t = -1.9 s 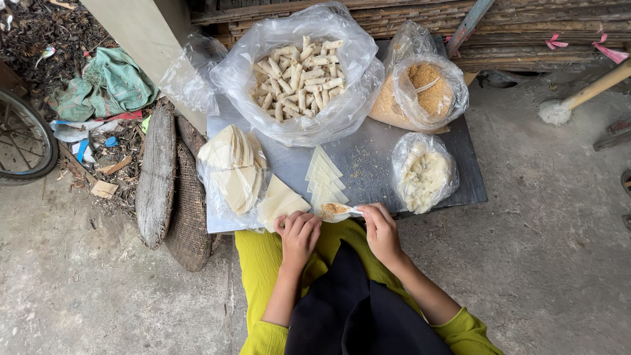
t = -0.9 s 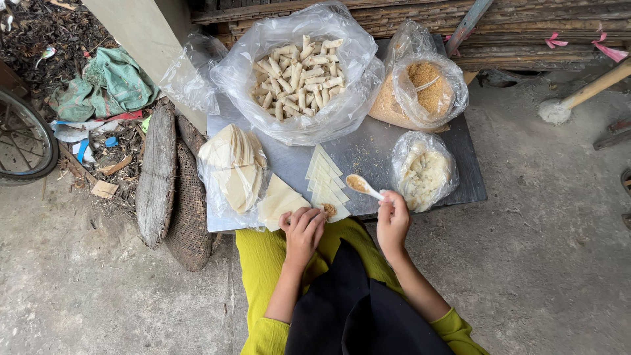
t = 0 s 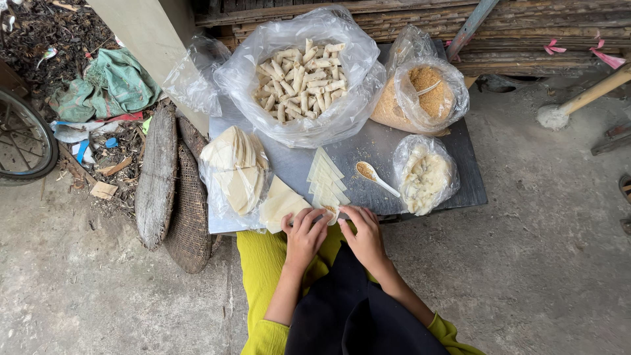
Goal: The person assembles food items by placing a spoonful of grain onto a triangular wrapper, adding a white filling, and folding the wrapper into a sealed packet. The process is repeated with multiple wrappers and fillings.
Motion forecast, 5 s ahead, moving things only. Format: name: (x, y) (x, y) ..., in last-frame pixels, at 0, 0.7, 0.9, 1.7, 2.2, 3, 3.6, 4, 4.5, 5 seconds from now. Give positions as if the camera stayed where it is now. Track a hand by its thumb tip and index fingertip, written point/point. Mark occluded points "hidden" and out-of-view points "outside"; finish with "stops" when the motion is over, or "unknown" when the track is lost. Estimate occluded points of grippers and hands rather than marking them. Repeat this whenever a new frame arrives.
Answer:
triangular pastry wrapper: (330, 214) (330, 204) (330, 204) (328, 204) (327, 204) (329, 201) (329, 194) (327, 192) (328, 185) (327, 181)
left hand: (325, 226)/(327, 215) (325, 207)/(324, 202) (324, 207)/(325, 200) (325, 206)/(322, 204) (325, 206)/(322, 204) (326, 201)/(324, 196) (324, 198)/(322, 195) (323, 196)/(321, 192) (325, 190)/(321, 183) (322, 185)/(317, 179)
right hand: (341, 221)/(342, 207) (335, 202)/(337, 200) (332, 201)/(337, 197) (333, 202)/(333, 200) (332, 202)/(333, 200) (331, 198)/(332, 195) (331, 194)/(333, 186) (330, 192)/(332, 187) (356, 191)/(361, 193) (349, 218)/(336, 198)

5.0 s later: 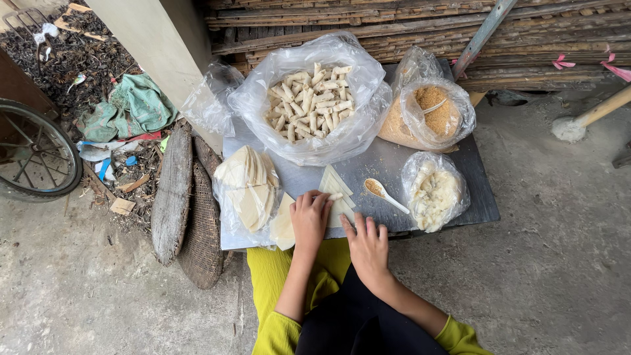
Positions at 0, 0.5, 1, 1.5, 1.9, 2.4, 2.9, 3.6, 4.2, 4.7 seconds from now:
white plastic spoon: (383, 193) (383, 193) (383, 193) (383, 193) (380, 195) (382, 193) (450, 118) (456, 115) (349, 208) (351, 207)
triangular pastry wrapper: (334, 197) (329, 212) (333, 218) hidden hidden hidden hidden hidden hidden hidden
left hand: (330, 202)/(325, 195) (326, 218)/(322, 211) (329, 224)/(323, 208) (317, 243)/(317, 231) (322, 226)/(319, 219) (323, 232)/(327, 219) (327, 228)/(327, 221) stops
right hand: (357, 234)/(344, 215) (357, 221)/(352, 215) (339, 221)/(336, 210) (359, 174)/(360, 153) (388, 199)/(392, 196) (388, 191)/(391, 191) (463, 119)/(465, 118) (467, 115)/(467, 114) (361, 205)/(362, 204) (362, 207)/(362, 204)

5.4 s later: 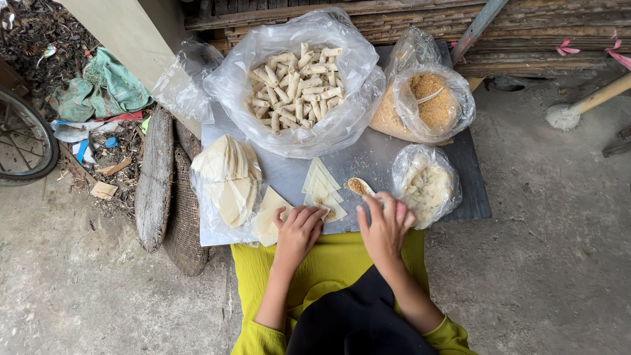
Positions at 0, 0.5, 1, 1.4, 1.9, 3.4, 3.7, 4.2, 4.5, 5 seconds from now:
triangular pastry wrapper: (331, 211) (327, 213) (321, 201) (325, 200) (323, 198) (320, 189) (320, 186) (321, 182) (321, 178) (322, 172)
left hand: (320, 222)/(322, 211) (321, 223)/(322, 213) (317, 201)/(315, 198) (320, 207)/(319, 200) (320, 202)/(318, 199) (318, 195)/(317, 190) (318, 192)/(316, 186) (318, 189)/(316, 183) (315, 184)/(315, 176) (313, 189)/(311, 164)
right hand: (359, 207)/(368, 196) (332, 226)/(332, 209) (326, 201)/(328, 199) (328, 200)/(330, 192) (328, 198)/(328, 195) (326, 192)/(325, 184) (327, 189)/(323, 183) (326, 186)/(323, 178) (324, 184)/(324, 175) (326, 177)/(325, 169)

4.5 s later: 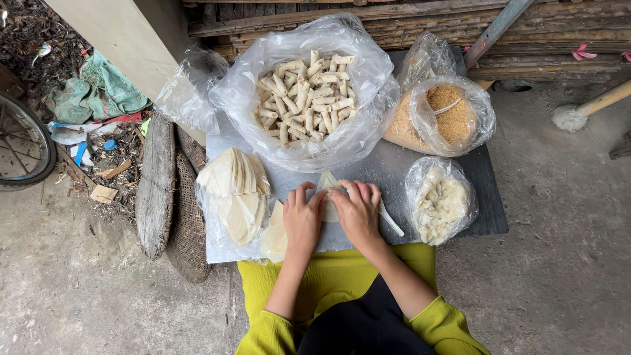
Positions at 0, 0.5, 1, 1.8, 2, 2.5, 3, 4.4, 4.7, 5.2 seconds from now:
white plastic spoon: (385, 213) (385, 213) (385, 213) (377, 210) (371, 216) (357, 230) (350, 240) (373, 216) stops
triangular pastry wrapper: (328, 193) (329, 186) (401, 137) hidden hidden hidden hidden hidden hidden hidden
triangular pastry wrapper: (330, 211) (330, 211) (335, 212) (333, 229) (331, 233) (337, 245) (336, 245) (336, 245) (333, 243) (331, 240)
left hand: (323, 199)/(322, 191) (320, 205)/(318, 179) (327, 225)/(319, 208) (330, 236)/(324, 230) (331, 246)/(325, 236) (332, 256)/(330, 244) (328, 256)/(326, 252) (331, 254)/(331, 247) (329, 250)/(322, 239) (327, 253)/(329, 244)
right hand: (332, 199)/(332, 190) (334, 192)/(333, 183) (398, 142)/(411, 134) (392, 224)/(393, 215) (388, 229)/(387, 219) (375, 242)/(373, 230) (367, 249)/(364, 238) (357, 246)/(365, 235) (349, 247)/(353, 242) (342, 251)/(343, 239)

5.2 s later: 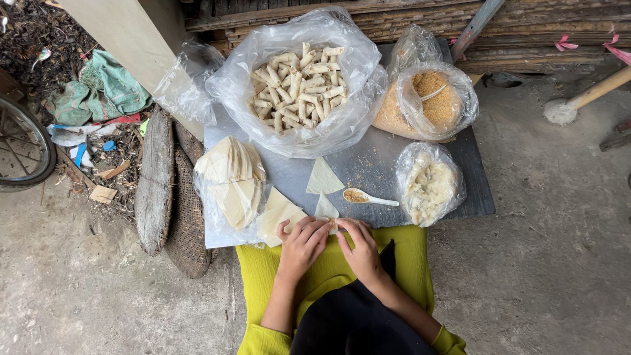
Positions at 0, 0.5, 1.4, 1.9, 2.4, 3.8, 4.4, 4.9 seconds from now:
triangular pastry wrapper: (327, 215) (328, 214) (325, 207) (325, 205) (324, 203) (328, 205) stops
left hand: (325, 235)/(327, 225) (325, 236)/(325, 223) (323, 217)/(324, 210) (324, 218)/(321, 209) (323, 216)/(322, 209) (326, 219)/(329, 204) (325, 216)/(325, 203) (328, 213)/(328, 201)
right hand: (339, 233)/(340, 220) (335, 235)/(334, 220) (332, 209)/(331, 206) (331, 213)/(331, 210) (332, 211)/(329, 206) (336, 210)/(333, 206) (334, 210)/(335, 208) (335, 208)/(334, 201)

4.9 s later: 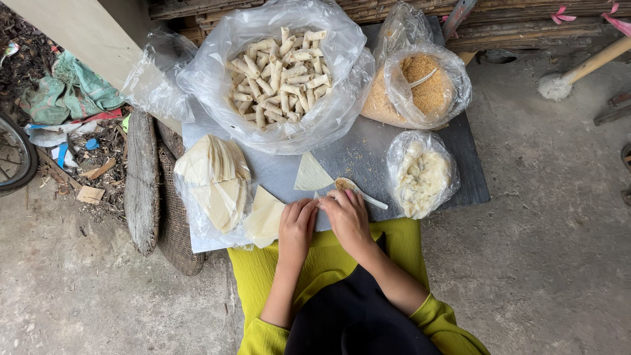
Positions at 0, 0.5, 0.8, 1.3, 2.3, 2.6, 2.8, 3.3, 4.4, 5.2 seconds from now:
white plastic spoon: (359, 192) (359, 192) (359, 192) (359, 192) (359, 188) (455, 110) (427, 98) (435, 103) (339, 207) (354, 193)
triangular pastry wrapper: (312, 174) (312, 174) (312, 174) (312, 174) (318, 171) (321, 186) (324, 193) (327, 205) (322, 204) (321, 207)
left hand: (315, 211)/(314, 199) (315, 209)/(313, 199) (316, 209)/(314, 197) (313, 206)/(308, 185) (311, 189)/(309, 187) (316, 207)/(315, 203) (320, 216)/(319, 212) (322, 225)/(320, 220) (310, 227)/(310, 220) (313, 228)/(316, 217)
right hand: (322, 206)/(321, 198) (322, 207)/(321, 197) (324, 203)/(321, 191) (328, 198)/(329, 187) (373, 195)/(375, 187) (466, 130)/(469, 121) (444, 97)/(445, 90) (443, 108)/(441, 99) (356, 209)/(352, 199) (369, 199)/(368, 190)

